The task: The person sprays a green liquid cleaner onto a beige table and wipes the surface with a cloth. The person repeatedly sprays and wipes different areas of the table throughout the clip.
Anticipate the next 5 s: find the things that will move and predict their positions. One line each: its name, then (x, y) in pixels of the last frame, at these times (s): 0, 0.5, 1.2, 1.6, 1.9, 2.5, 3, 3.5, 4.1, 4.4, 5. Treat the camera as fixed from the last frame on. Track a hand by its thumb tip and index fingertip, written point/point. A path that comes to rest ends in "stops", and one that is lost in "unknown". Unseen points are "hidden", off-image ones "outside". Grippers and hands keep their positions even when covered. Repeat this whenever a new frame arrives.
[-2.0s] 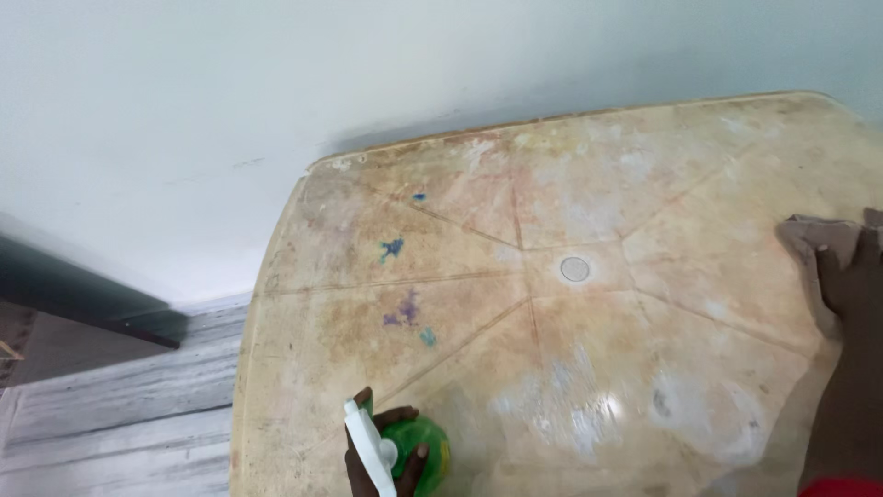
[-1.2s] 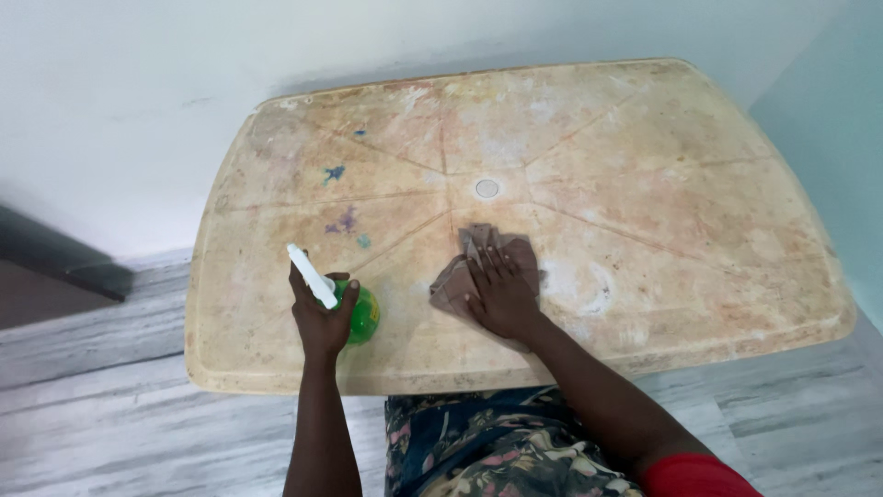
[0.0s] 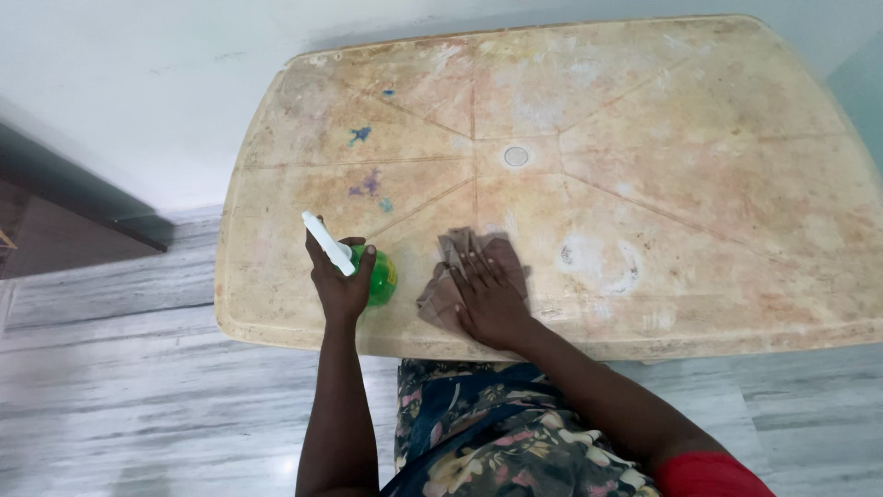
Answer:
green spray bottle with white trigger head: (362, 269) (365, 264) (374, 255) (377, 249) (383, 247) (463, 236) (488, 226) (648, 129) (602, 138) (604, 141) (611, 160)
brown wiping cloth: (473, 280) (698, 223) (434, 185) (627, 123) (626, 134) (491, 182) (491, 182) (495, 181) (309, 229) (306, 178) (572, 87)
left hand: (373, 247)/(314, 216) (379, 247)/(320, 216) (382, 240)/(329, 207) (387, 236)/(336, 202) (390, 232)/(340, 200) (492, 232)/(434, 191) (464, 229)/(449, 181) (547, 174)/(513, 141) (332, 209)/(276, 205) (315, 158)/(283, 164) (608, 98)/(601, 66)
right hand: (455, 307)/(455, 265) (672, 230)/(705, 197) (424, 217)/(421, 183) (605, 138)/(623, 102) (597, 148)/(625, 113) (498, 278)/(479, 207) (482, 244)/(476, 179) (640, 121)/(676, 75) (590, 132)/(601, 83) (588, 136)/(596, 90) (597, 154)/(608, 110)

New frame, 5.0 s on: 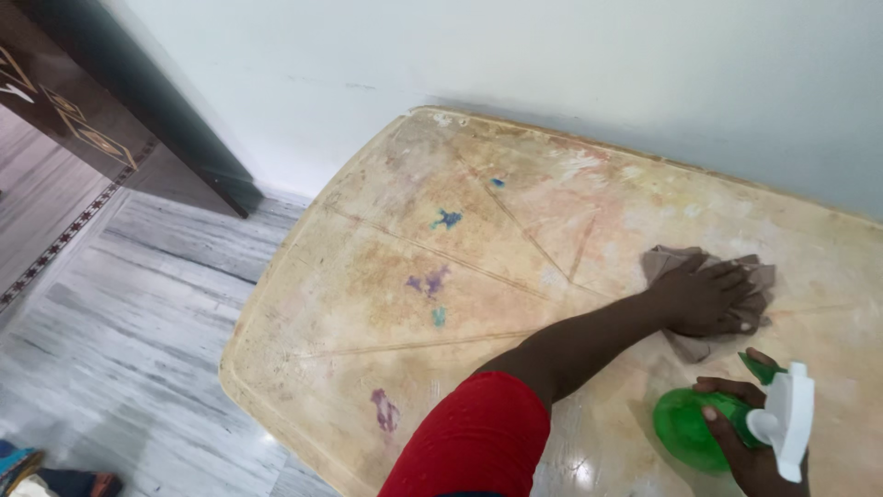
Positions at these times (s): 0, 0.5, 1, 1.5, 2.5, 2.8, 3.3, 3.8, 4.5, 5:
green spray bottle with white trigger head: (723, 428) (712, 441) (704, 454) (713, 461) (709, 453) (716, 474) (731, 461) (718, 449) (691, 493) (685, 473)
brown wiping cloth: (706, 297) (432, 166) (365, 289) (606, 405) (475, 197) (377, 286) (593, 424) (347, 328) outside (252, 395)
left hand: (752, 330)/(759, 281) (468, 152)/(443, 135) (403, 280)/(376, 245) (637, 425)/(651, 379) (502, 195)/(492, 175) (408, 275)/(385, 244) (625, 441)/(634, 388) (392, 312)/(377, 275) outside (317, 368)/(303, 324)
right hand: (705, 407)/(748, 357) (699, 427)/(701, 400) (685, 426)/(696, 404) (692, 443)/(707, 403) (685, 445)/(710, 387) (683, 449)/(719, 393) (718, 434)/(749, 383) (707, 420)/(739, 371) (696, 452)/(758, 455) (696, 443)/(764, 431)

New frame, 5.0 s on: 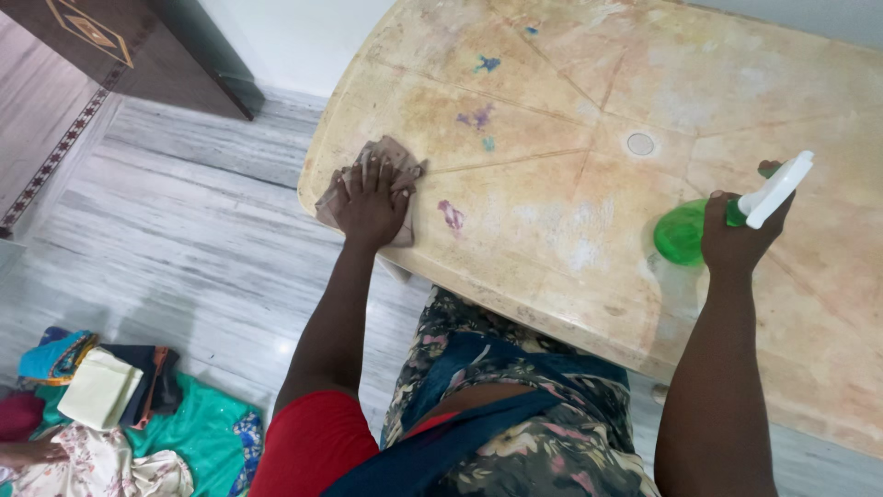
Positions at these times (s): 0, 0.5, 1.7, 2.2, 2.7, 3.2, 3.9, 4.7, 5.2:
green spray bottle with white trigger head: (711, 221) (716, 223) (713, 223) (714, 227) (715, 231) (715, 227) (711, 231) (710, 235) (705, 241)
brown wiping cloth: (371, 193) (592, 301) (579, 311) (447, 249) (343, 115) (382, 218) (601, 325) (441, 255) (735, 379)
left hand: (405, 190)/(386, 159) (625, 332)/(632, 279) (609, 354)/(620, 301) (479, 265)/(468, 223) (376, 113)/(351, 86) (418, 230)/(405, 193) (601, 381)/(633, 336) (463, 307)/(468, 253) (717, 425)/(733, 377)
right hand: (721, 198)/(775, 170) (725, 211)/(771, 181) (728, 201)/(743, 196) unknown

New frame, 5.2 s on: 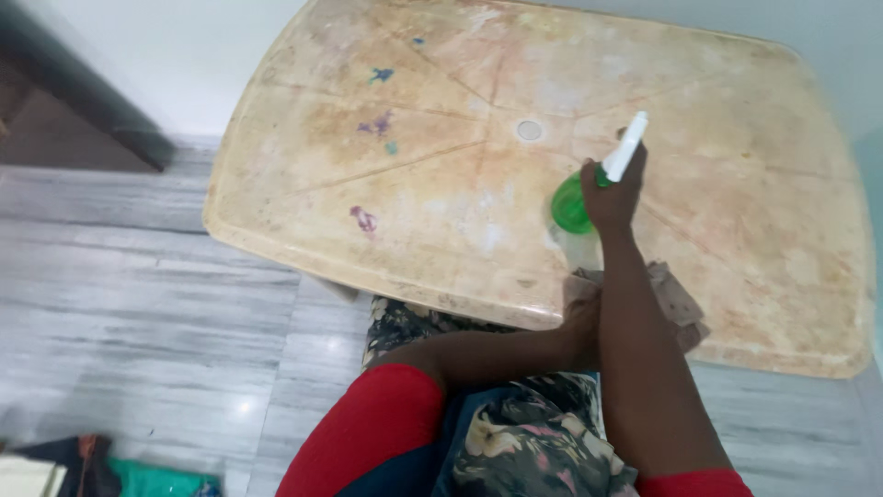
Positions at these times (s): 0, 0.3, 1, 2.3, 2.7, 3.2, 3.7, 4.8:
green spray bottle with white trigger head: (588, 192) (592, 184) (599, 179) (592, 187) (528, 183) (417, 207) (388, 195) (383, 191)
brown wiping cloth: (635, 309) (541, 280) (406, 208) (495, 239) (505, 258) (505, 258) (498, 238) (592, 275)
left hand: (626, 352)/(633, 309) (559, 309)/(566, 272) (447, 211)/(426, 178) (536, 268)/(526, 218) (526, 223)/(484, 134) (434, 225)/(395, 143) (408, 177)/(352, 135) (391, 183)/(341, 144)
right hand: (588, 163)/(623, 133) (596, 155)/(629, 129) (605, 165)/(635, 130) (598, 160)/(636, 136) (509, 163)/(534, 117) (428, 231)/(444, 169) (458, 269)/(486, 224) (537, 299)/(577, 262)

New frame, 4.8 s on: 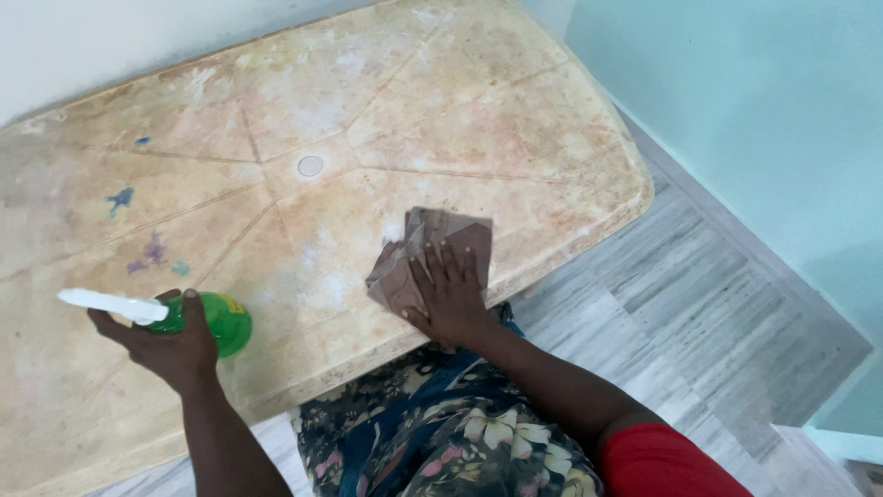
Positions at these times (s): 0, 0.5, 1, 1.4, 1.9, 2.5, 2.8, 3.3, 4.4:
green spray bottle with white trigger head: (190, 319) (193, 317) (199, 312) (200, 322) (188, 325) (157, 239) (148, 219) (156, 221) (166, 214)
brown wiping cloth: (430, 262) (593, 172) (603, 204) (388, 283) (542, 154) (465, 130) (273, 215) (333, 110) (473, 47)
left hand: (194, 305)/(98, 309) (197, 301)/(107, 300) (200, 299)/(104, 304) (199, 299)/(101, 313) (192, 300)/(89, 308) (164, 213)/(66, 203) (155, 190)/(61, 176) (162, 197)/(73, 179) (172, 189)/(89, 173)
right hand: (408, 307)/(419, 254) (558, 193)/(585, 162) (560, 214)/(600, 191) (376, 321)/(378, 271) (512, 166)/(538, 123) (433, 151)/(451, 114) (286, 260)/(268, 218) (311, 137)/(322, 96) (432, 39)/(467, 21)

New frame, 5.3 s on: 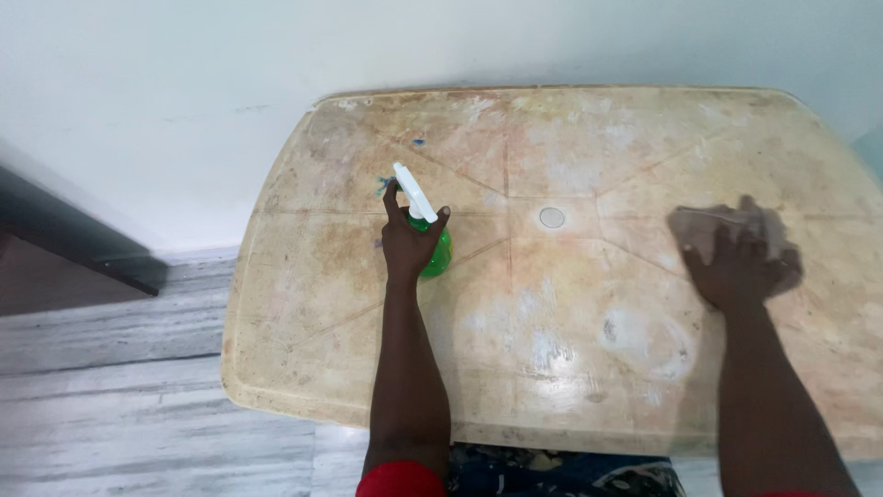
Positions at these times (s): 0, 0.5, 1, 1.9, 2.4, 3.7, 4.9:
green spray bottle with white trigger head: (428, 236) (426, 289) (419, 338) (414, 335) (417, 332) (424, 349) (423, 340)
brown wiping cloth: (735, 248) (677, 293) (523, 339) (533, 364) (665, 350) outside (862, 339)
left hand: (448, 213)/(393, 181) (439, 267)/(385, 230) (432, 312)/(371, 279) (428, 307)/(364, 276) (433, 306)/(369, 273) (435, 321)/(374, 287) (440, 319)/(377, 282)
right hand: (685, 248)/(724, 212) (621, 303)/(658, 266) (500, 391)/(508, 329) (515, 407)/(503, 364) (645, 379)/(653, 329) (831, 323)/outside (818, 335)/(882, 321)

